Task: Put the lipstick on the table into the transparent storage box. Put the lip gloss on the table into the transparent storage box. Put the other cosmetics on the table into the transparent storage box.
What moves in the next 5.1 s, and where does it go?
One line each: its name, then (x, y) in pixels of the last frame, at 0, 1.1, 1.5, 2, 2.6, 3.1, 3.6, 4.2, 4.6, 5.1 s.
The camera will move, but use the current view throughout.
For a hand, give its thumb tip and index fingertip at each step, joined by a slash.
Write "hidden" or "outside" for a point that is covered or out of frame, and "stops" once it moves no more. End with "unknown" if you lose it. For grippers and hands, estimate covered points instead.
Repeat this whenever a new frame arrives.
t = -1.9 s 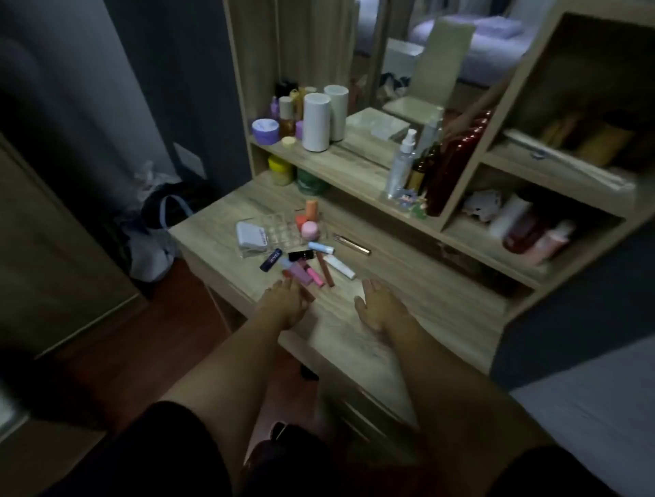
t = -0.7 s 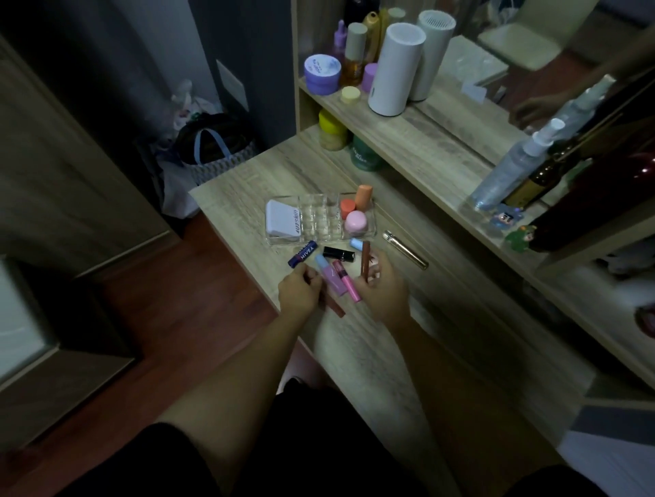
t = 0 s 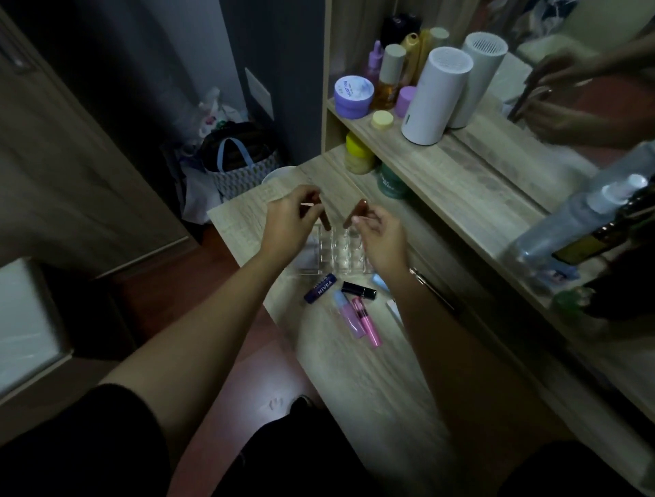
slim reddish-brown lipstick: (355, 214) (344, 225) stops
purple lip gloss with blue cap: (348, 314) (348, 314) (348, 314) (345, 311) (318, 242) (323, 242) stops
gold metallic cosmetic tube: (433, 290) (433, 290) (433, 290) (425, 287) (381, 223) (362, 226) (358, 222) stops
bright pink lip gloss: (366, 322) (366, 322) (366, 322) (366, 322) (366, 322) (366, 322) (366, 322) (362, 328) (344, 278) (342, 234)
white squeeze tube: (394, 310) (394, 310) (394, 310) (394, 310) (394, 310) (394, 310) (394, 310) (400, 333) (390, 285) (369, 237)
left hand: (319, 205)/(318, 191) (356, 274)/(354, 265) (363, 330)/(359, 320) (351, 319)/(339, 311) (319, 247)/(321, 235) (330, 246)/(318, 235) (332, 259)/(319, 246) (371, 343)/(367, 324) (356, 283)/(347, 272) (348, 236)/(342, 227)
right hand: (354, 222)/(354, 211) (396, 256)/(394, 243) (434, 308)/(431, 288) (423, 295)/(423, 284) (377, 232)/(377, 225) (361, 234)/(364, 221) (371, 246)/(372, 230) (399, 343)/(402, 322) (395, 291)/(394, 283) (372, 244)/(373, 233)

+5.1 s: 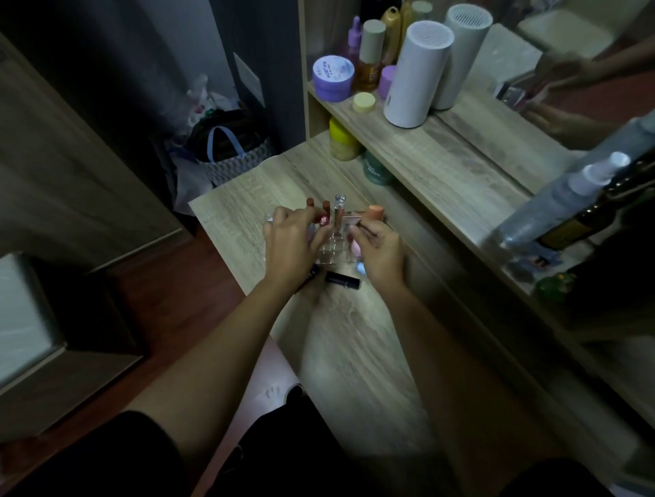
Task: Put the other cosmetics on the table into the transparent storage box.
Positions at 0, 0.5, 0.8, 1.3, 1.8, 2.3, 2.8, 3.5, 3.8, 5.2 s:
white squeeze tube: (351, 225) (342, 238) (342, 231) stops
dark blue Nivea lip balm: (310, 275) (310, 275) (310, 275) (310, 280) (319, 305) (303, 247) stops
light blue lip balm: (361, 268) (367, 274) (371, 277) (377, 283) (379, 304) (341, 250) (326, 248) stops
black lipstick: (343, 280) (343, 280) (343, 280) (343, 280) (343, 280) (343, 280) (343, 280) (342, 289) (360, 267) (342, 248)
left hand: (327, 224)/(322, 215) (322, 234)/(316, 226) (318, 230)/(312, 216) (298, 296)/(297, 290) (322, 307)/(307, 298) (310, 252)/(302, 244) (311, 252)/(306, 240) (306, 298)/(305, 290) (330, 316)/(331, 291) (333, 318)/(333, 292)
right hand: (354, 232)/(355, 220) (346, 237)/(349, 227) (348, 239)/(355, 220) (380, 289)/(383, 276) (375, 312)/(380, 299) (335, 259)/(342, 245) (325, 258)/(328, 241) (346, 295)/(346, 280) (356, 272)/(364, 256) (353, 253)/(346, 236)

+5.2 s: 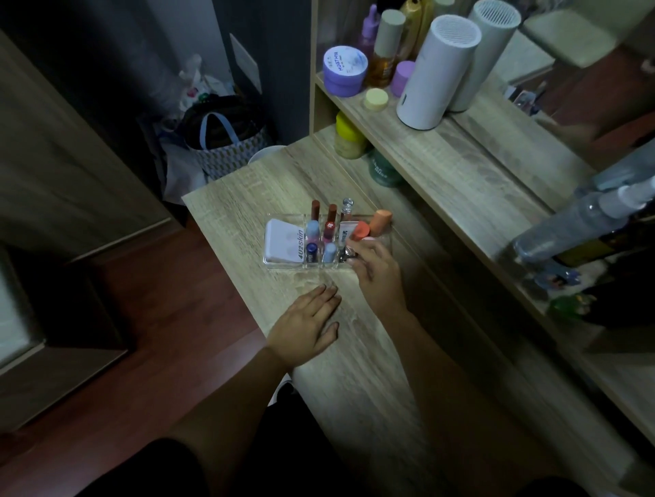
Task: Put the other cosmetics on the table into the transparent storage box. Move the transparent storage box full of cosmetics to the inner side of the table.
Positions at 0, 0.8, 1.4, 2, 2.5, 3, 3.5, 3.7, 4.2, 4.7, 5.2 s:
slim reddish-brown lipstick: (332, 213) (332, 213) (331, 212) (337, 199) (336, 205) (335, 205) (336, 205) (334, 206) (332, 210) stops
left hand: (335, 325)/(335, 297) (335, 325)/(335, 297) (294, 280)/(272, 262) (298, 269)/(260, 229) (291, 270)/(265, 229) (292, 263)/(271, 224) (291, 262)/(269, 224) (291, 262)/(269, 225) (291, 262)/(272, 225) (292, 263)/(269, 225) (294, 261)/(277, 218)
right hand: (359, 258)/(352, 240) (354, 260)/(355, 245) (367, 275)/(391, 250) (359, 275)/(396, 231) (363, 271)/(388, 234) (361, 263)/(385, 229) (326, 215)/(343, 178) (318, 215)/(332, 183) (317, 225)/(331, 187) (352, 263)/(385, 234) (356, 267)/(377, 239)

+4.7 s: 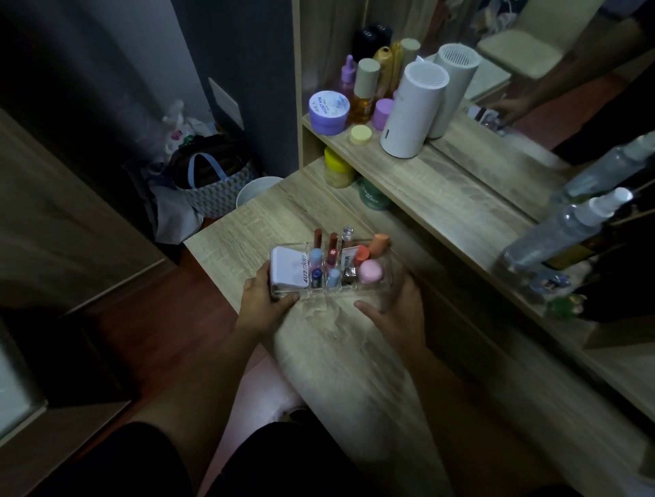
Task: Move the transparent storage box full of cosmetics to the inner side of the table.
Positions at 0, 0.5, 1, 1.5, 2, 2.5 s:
transparent storage box: (331, 271) (330, 270) (347, 282) (413, 327) (462, 369) (479, 373)
slim reddish-brown lipstick: (317, 239) (316, 238) (335, 247) (415, 287) (475, 332) (497, 338)
slim reddish-brown lipstick: (333, 241) (333, 241) (352, 251) (430, 296) (488, 347) (509, 353)
purple lip gloss with blue cap: (316, 257) (315, 256) (332, 266) (403, 304) (458, 345) (477, 349)
gold metallic cosmetic tube: (347, 238) (348, 236) (365, 251) (449, 300) (507, 356) (528, 365)
bright pink lip gloss: (332, 257) (332, 257) (349, 268) (420, 314) (473, 359) (492, 364)
white squeeze tube: (348, 257) (349, 256) (366, 272) (439, 323) (491, 374) (508, 381)
dark blue Nivea lip balm: (316, 277) (316, 276) (330, 286) (394, 324) (442, 362) (461, 364)
light blue lip balm: (333, 277) (333, 276) (348, 289) (410, 334) (457, 376) (474, 379)
black lipstick: (350, 275) (349, 274) (365, 290) (429, 343) (474, 391) (491, 394)
left hand: (298, 294)/(272, 259) (300, 292)/(279, 253) (318, 301)/(303, 258) (375, 335)/(372, 281) (414, 363)/(431, 311) (431, 363)/(447, 314)
right hand: (358, 289)/(385, 257) (360, 291)/(377, 261) (376, 314)/(399, 285) (439, 372)/(471, 348) (479, 423)/(514, 416) (494, 426)/(538, 417)

